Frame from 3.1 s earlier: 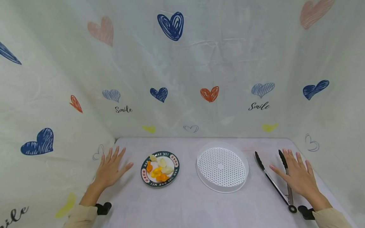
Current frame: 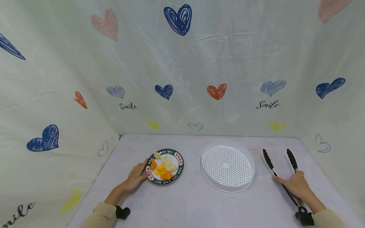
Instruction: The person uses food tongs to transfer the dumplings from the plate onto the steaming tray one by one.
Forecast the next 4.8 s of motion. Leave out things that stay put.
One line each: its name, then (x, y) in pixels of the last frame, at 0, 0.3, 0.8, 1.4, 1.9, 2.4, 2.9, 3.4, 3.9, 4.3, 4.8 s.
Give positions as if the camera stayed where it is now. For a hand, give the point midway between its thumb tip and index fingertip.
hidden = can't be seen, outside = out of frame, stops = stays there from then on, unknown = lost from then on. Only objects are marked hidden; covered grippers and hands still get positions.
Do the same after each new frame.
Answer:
black-tipped metal food tongs: (288, 179) (288, 176) (281, 173) (257, 167) (237, 168) (217, 176) (200, 182) (191, 185) stops
right hand: (287, 180) (288, 175) (277, 172) (252, 166) (232, 166) (212, 177) (195, 185) (185, 188) stops

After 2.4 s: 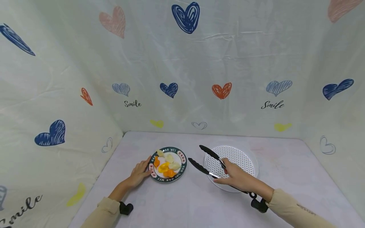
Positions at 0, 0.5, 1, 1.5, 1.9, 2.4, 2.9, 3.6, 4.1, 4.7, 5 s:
black-tipped metal food tongs: (221, 175) (203, 181) (195, 184) (192, 184) (192, 183) (193, 182) (202, 178) (223, 171) (235, 167) stops
orange dumpling: (169, 173) (169, 173) (169, 173) (169, 173) (170, 172) (171, 172) (177, 164) (198, 153) (213, 150) (218, 150) (218, 151)
right hand: (216, 176) (198, 184) (189, 186) (185, 186) (185, 186) (186, 186) (195, 180) (216, 173) (229, 166) (233, 165) (234, 165)

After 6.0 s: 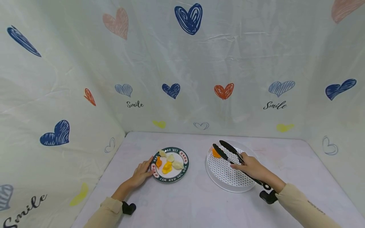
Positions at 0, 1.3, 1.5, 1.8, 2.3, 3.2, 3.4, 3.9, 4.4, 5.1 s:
black-tipped metal food tongs: (240, 163) (199, 174) (197, 176) (197, 177) (195, 176) (196, 177) (198, 176) (209, 177) (225, 177) (238, 174)
pale white dumpling: (178, 165) (178, 165) (178, 165) (178, 165) (178, 164) (179, 161) (180, 160) (189, 159) (203, 157) (218, 155)
right hand: (234, 163) (193, 177) (192, 178) (191, 177) (190, 177) (192, 178) (193, 177) (204, 178) (218, 177) (232, 174)

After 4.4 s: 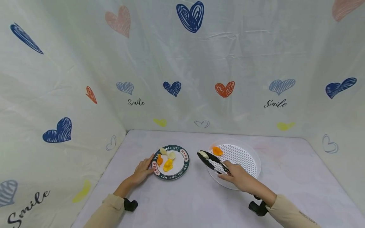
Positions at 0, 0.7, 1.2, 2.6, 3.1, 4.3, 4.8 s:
black-tipped metal food tongs: (225, 174) (238, 172) (236, 171) (235, 168) (216, 169) (186, 177) (185, 178)
pale white dumpling: (204, 155) (219, 153) (217, 155) (216, 159) stops
right hand: (219, 175) (232, 171) (231, 170) (230, 169) (211, 170) (182, 178) (180, 179)

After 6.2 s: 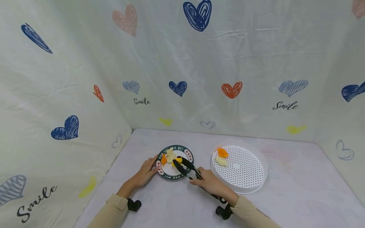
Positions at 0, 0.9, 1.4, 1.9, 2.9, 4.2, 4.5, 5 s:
black-tipped metal food tongs: (198, 178) (225, 180) (241, 181) (249, 186) (250, 184) (245, 174) (235, 169) (211, 166)
yellow dumpling: (177, 161) (201, 158) (216, 159) (223, 164) (223, 169) (223, 175) stops
right hand: (191, 181) (217, 178) (233, 182) (240, 186) (243, 183) (239, 177) (228, 172) (206, 169)

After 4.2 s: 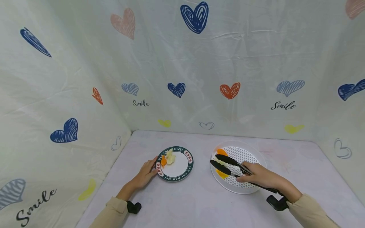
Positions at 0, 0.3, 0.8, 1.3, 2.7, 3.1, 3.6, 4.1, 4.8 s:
black-tipped metal food tongs: (244, 174) (234, 169) (211, 166) (197, 166) (192, 167) (196, 166) (208, 168) (225, 168) (247, 167)
pale white dumpling: (171, 159) (171, 159) (171, 159) (171, 159) (172, 158) (176, 157) (185, 155) (200, 151) (223, 151)
right hand: (238, 177) (227, 172) (206, 170) (192, 169) (186, 170) (191, 170) (202, 169) (219, 169) (243, 170)

